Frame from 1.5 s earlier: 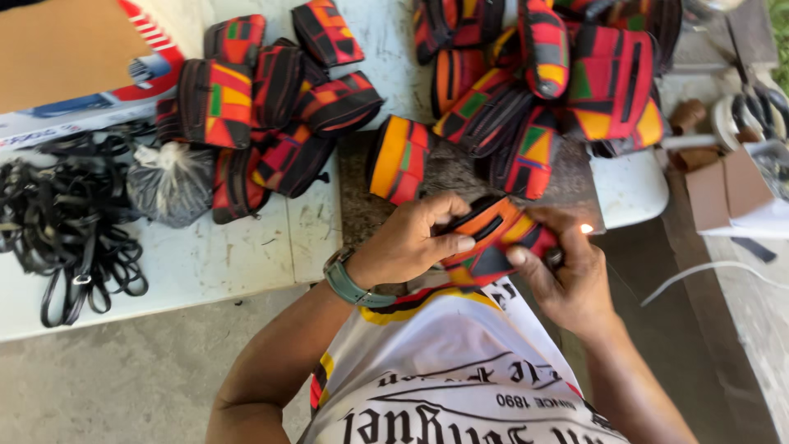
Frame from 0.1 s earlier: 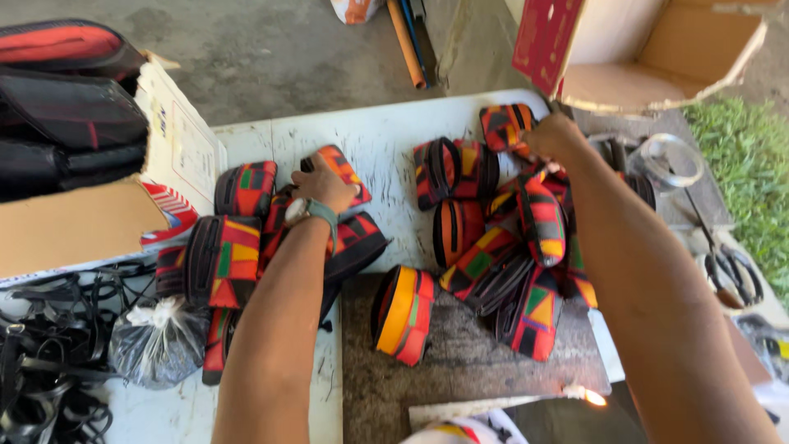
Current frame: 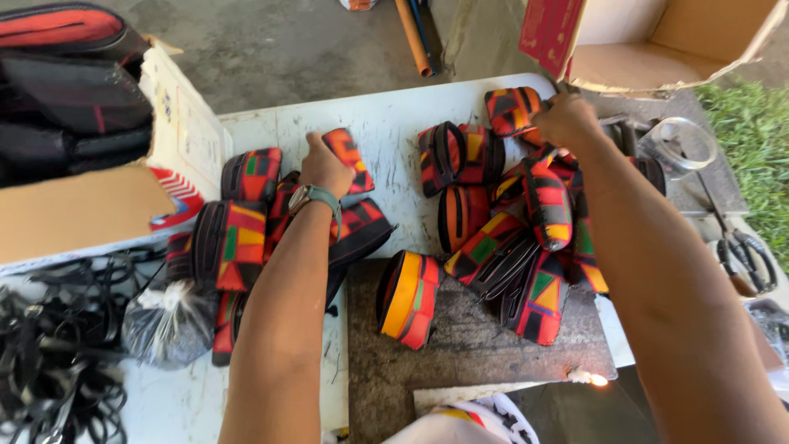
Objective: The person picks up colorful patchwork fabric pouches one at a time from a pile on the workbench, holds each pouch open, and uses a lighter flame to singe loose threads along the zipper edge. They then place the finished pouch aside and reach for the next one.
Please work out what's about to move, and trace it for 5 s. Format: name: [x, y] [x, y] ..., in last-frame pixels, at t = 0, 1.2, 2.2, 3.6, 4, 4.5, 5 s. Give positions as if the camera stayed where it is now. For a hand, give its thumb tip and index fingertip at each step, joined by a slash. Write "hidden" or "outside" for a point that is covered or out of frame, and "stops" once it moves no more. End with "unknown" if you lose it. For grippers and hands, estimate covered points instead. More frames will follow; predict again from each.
patchwork pouch with orange zipper panel: [513, 110] [520, 144] [520, 144] [520, 144] [520, 144] [520, 144] hidden
red, orange and black patchwork pouch: [348, 160] [468, 253] [466, 306] [442, 321] [464, 347] [459, 358] outside
small dark-handled hand tool: hidden [509, 271] hidden [507, 316] [516, 313] [517, 320] [594, 426]
left hand: [353, 158]/[319, 130] [426, 267]/[438, 266] [436, 293]/[443, 288] [499, 394]/[484, 343] [461, 375]/[445, 328] [454, 318]/[450, 281] [541, 410]/[525, 387]
right hand: [530, 115]/[545, 123] [471, 269]/[486, 224] [448, 329]/[493, 287] [471, 311]/[470, 278] [474, 311]/[475, 292] [500, 329]/[490, 297] [550, 414]/[549, 397]

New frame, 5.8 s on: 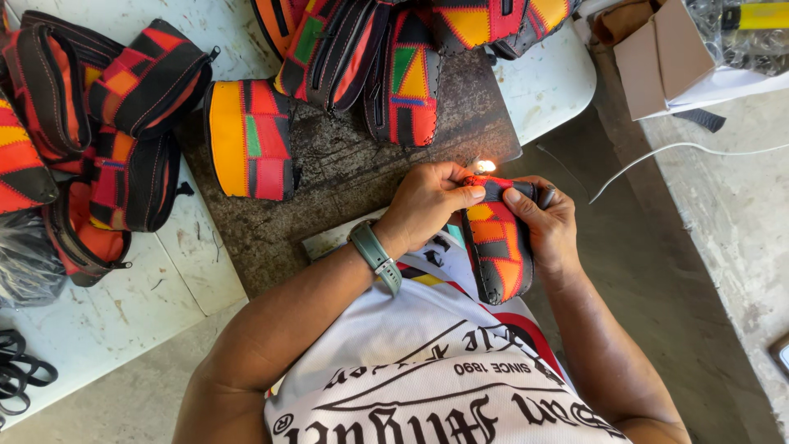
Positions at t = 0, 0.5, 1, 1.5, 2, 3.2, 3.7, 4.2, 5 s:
red, orange and black patchwork pouch: [498, 241] [498, 238] [498, 237] [495, 254] [414, 149] [339, 83] [366, 54] [369, 91] [436, 212]
small dark-handled hand tool: [546, 197] [544, 192] [544, 189] [546, 213] [513, 175] hidden hidden hidden [497, 215]
left hand: [482, 191]/[481, 189] [479, 190]/[478, 189] [478, 188]/[478, 185] [459, 204]/[480, 204] [375, 106]/[363, 78] [364, 123]/outside [396, 118]/outside [354, 129]/[288, 29] [396, 245]/[410, 177]
right hand: [510, 190]/[505, 189] [507, 188]/[504, 186] [507, 188]/[506, 187] [505, 220]/[511, 200] [495, 183]/[473, 141] [376, 100]/[352, 130] [358, 151]/[361, 134] [376, 173]/[355, 160] [445, 218]/[456, 186]

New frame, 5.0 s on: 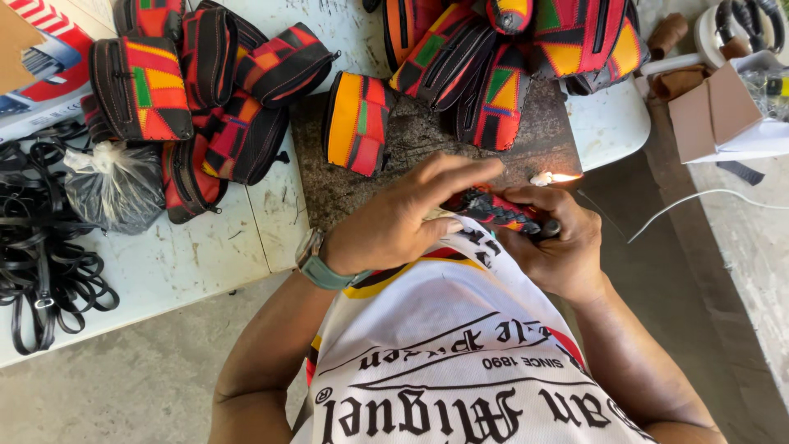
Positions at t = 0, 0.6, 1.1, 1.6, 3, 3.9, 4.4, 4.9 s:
red, orange and black patchwork pouch: [499, 212] [490, 219] [507, 263] [520, 264] [521, 267] [450, 118] [435, 111] [416, 36]
small dark-handled hand tool: [550, 228] [548, 237] [571, 247] [580, 237] [580, 239] [516, 101] hidden hidden
left hand: [462, 232]/[495, 166] [474, 229]/[476, 185] [511, 227]/[505, 223] [524, 221]/[514, 218] [517, 214]/[506, 223] [407, 122]/[401, 110] [393, 92]/[387, 91] [393, 72]/[384, 89]
right hand: [498, 227]/[517, 197] [492, 237]/[524, 202] [531, 241]/[535, 226] [542, 231]/[543, 218] [531, 246]/[538, 224] [468, 114]/[489, 86] [443, 171]/[431, 150] [443, 135]/[494, 59]

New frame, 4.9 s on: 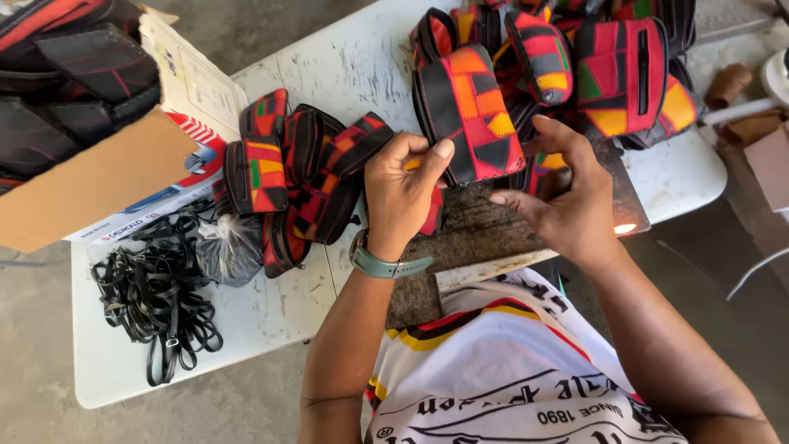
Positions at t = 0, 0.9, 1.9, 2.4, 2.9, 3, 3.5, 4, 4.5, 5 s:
red, orange and black patchwork pouch: [469, 115] [518, 122] [484, 182] [465, 157] [446, 154] [444, 155] [374, 86] [399, 65] stops
red and black patchwork pouch with green patch: [357, 143] [357, 143] [357, 143] [357, 143] [357, 143] [357, 143] [357, 143] [357, 143] [357, 120] [411, 152]
small dark-handled hand tool: hidden hidden [589, 153] [555, 173] [506, 208] [504, 210] [508, 230] [535, 231] [520, 231] [521, 180]
left hand: [449, 146]/[442, 159] [489, 169]/[474, 162] [461, 191]/[470, 188] [440, 183]/[455, 166] [446, 172]/[474, 166] [447, 173]/[475, 167] [382, 56]/[372, 66] [395, 15]/[394, 24] [339, 88]/[344, 68] [391, 119]/[397, 97]
right hand: [499, 194]/[543, 125] [520, 192]/[550, 132] [548, 154]/[543, 124] [513, 186]/[510, 141] [459, 228]/[473, 161] [458, 231]/[470, 163] [472, 245]/[470, 211] [500, 240]/[500, 214] [487, 241]/[484, 218] [480, 197]/[491, 153]

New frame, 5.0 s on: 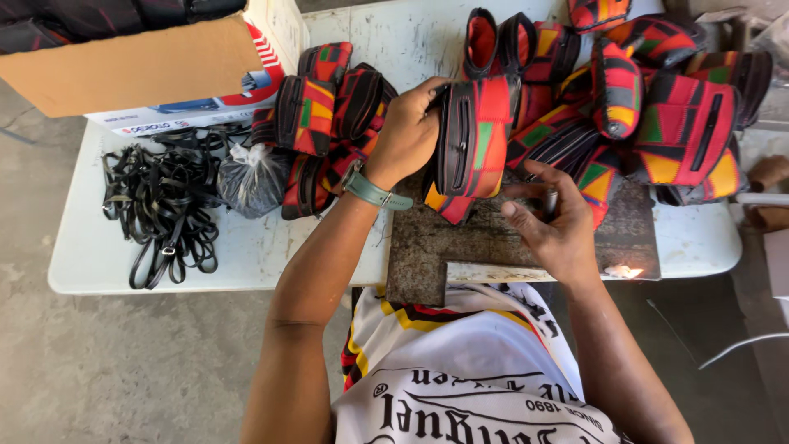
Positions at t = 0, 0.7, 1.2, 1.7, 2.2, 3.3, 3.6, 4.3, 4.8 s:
red and black patchwork pouch with green patch: [472, 137] [487, 167] [510, 166] [515, 184] [542, 217] [519, 217] [519, 219] [457, 40] [444, 69]
small dark-handled hand tool: [550, 202] [541, 202] [546, 210] [530, 219] hidden [592, 191] [596, 197] [534, 248] [534, 242]
left hand: [448, 105]/[461, 87] [477, 122]/[491, 122] [486, 144]/[483, 100] [491, 172]/[502, 115] [507, 233]/[510, 221] [482, 235]/[482, 177] [495, 233]/[498, 201] [463, 54]/[471, 34] [386, 117]/[364, 60]
right hand: [507, 206]/[529, 168] [508, 206]/[518, 167] [503, 212]/[518, 188] [496, 222]/[500, 205] [566, 193]/[516, 186] [550, 202]/[574, 153] [548, 206]/[577, 160] [500, 254]/[508, 227] [499, 248]/[507, 222]

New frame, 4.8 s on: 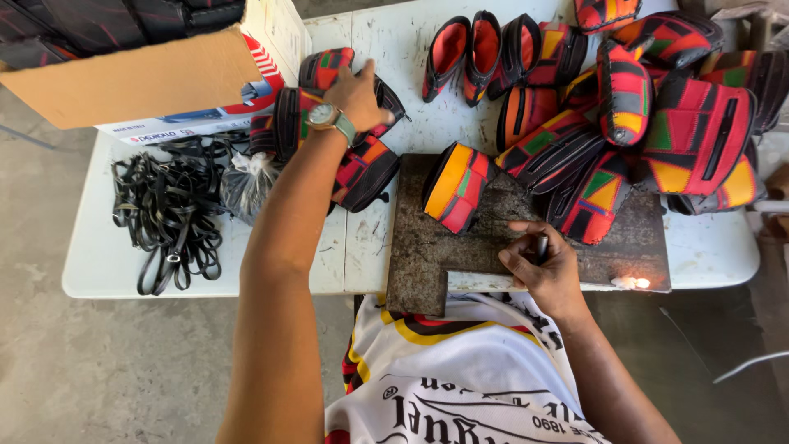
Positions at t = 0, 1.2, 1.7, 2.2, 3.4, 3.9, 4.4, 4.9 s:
patchwork pouch with green and blue patches: [367, 109] [474, 166] [511, 199] [506, 212] [505, 234] [534, 340] [587, 352] [597, 351]
small dark-handled hand tool: [540, 248] [538, 208] [557, 212] [563, 206] [559, 240] [588, 345] [641, 352] [650, 351]
left hand: [390, 120]/[368, 63] [443, 149]/[453, 137] [475, 185]/[475, 172] [478, 191]/[502, 185] [481, 191]/[500, 184] [539, 298]/[552, 303] [593, 315]/[602, 319] [593, 313]/[604, 317]
right hand: [505, 254]/[513, 227] [512, 207]/[515, 172] [515, 216]/[532, 184] [539, 204]/[546, 162] [509, 250]/[567, 173] [550, 350]/[568, 304] [601, 340]/[607, 319] [608, 337]/[610, 318]

